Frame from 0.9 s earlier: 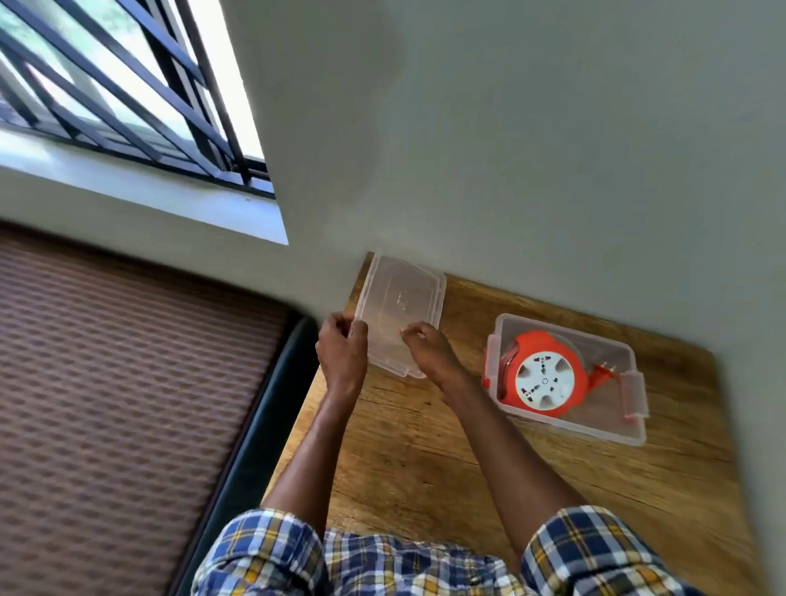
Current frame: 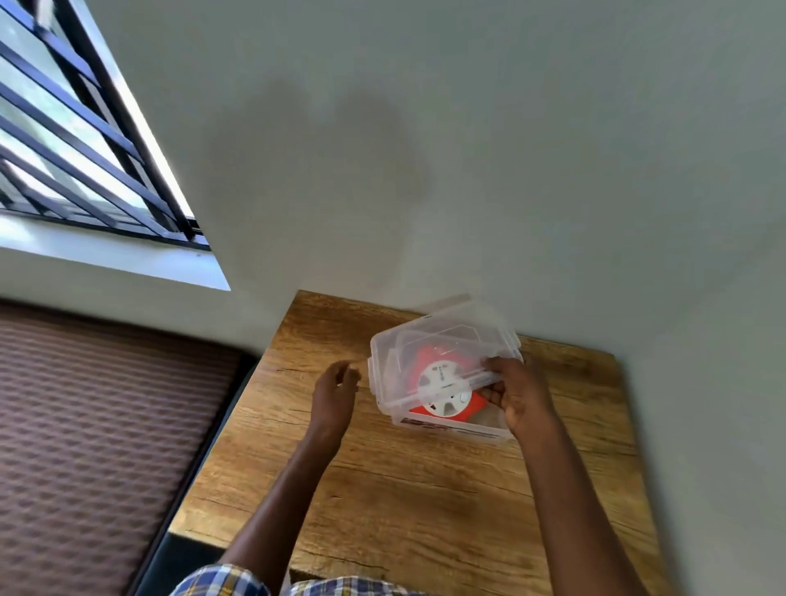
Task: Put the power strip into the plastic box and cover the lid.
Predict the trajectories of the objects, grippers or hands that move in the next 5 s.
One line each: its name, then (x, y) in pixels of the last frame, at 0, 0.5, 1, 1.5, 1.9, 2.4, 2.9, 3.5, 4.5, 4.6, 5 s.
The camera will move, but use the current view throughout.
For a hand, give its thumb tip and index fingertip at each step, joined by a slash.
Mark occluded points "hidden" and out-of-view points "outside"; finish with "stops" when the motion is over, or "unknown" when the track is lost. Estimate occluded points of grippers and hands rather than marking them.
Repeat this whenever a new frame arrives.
clear plastic lid: (442, 356) (459, 374) (456, 379) (456, 378) (467, 381) stops
left hand: (354, 371)/(359, 364) (390, 376)/(388, 356) (381, 380)/(394, 377) (391, 368)/(396, 376) (435, 352)/(412, 323) (435, 354)/(411, 325) (439, 357)/(433, 327) (438, 348)/(434, 326) (404, 379)/(396, 374) (403, 377)/(389, 374) (402, 377)/(387, 383)
right hand: (477, 362)/(489, 349) (516, 409)/(536, 401) (392, 376)/(393, 341) (417, 385)/(416, 344) (523, 375)/(539, 385) (526, 378)/(529, 386) (465, 364)/(484, 339) (486, 370)/(513, 349) (392, 354)/(388, 357) (389, 354)/(383, 352) (383, 351)/(384, 348)

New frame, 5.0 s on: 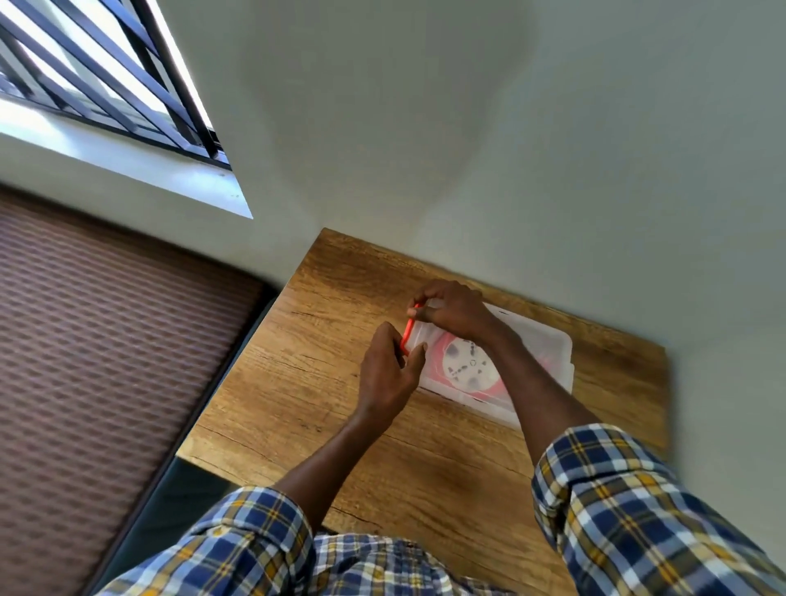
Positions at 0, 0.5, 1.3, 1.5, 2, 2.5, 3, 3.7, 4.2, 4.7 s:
clear plastic lid: (491, 362) (491, 362) (491, 362) (491, 362) (491, 362) (491, 362) (462, 336) (341, 287) (338, 266) (341, 272)
clear plastic box with red latches: (489, 367) (489, 367) (489, 367) (489, 367) (489, 367) (489, 367) (460, 340) (341, 295) (338, 273) (337, 284)
round red and white power strip: (470, 364) (470, 364) (470, 364) (470, 364) (470, 364) (470, 364) (453, 338) (343, 295) (342, 276) (340, 285)
left hand: (423, 344)/(405, 348) (423, 345)/(409, 339) (585, 370)/(574, 369) (588, 359)/(574, 360) (594, 365)/(587, 367) (596, 360)/(588, 364) (471, 280)/(450, 289) (304, 255)/(299, 257) (306, 235)/(304, 243) (360, 234)/(360, 211)
right hand: (405, 312)/(407, 308) (432, 296)/(433, 297) (550, 378)/(545, 399) (548, 377)/(544, 397) (549, 378)/(578, 405) (557, 377)/(578, 406) (519, 355)/(549, 371) (362, 290)/(379, 280) (363, 270)/(380, 261) (447, 280)/(464, 265)

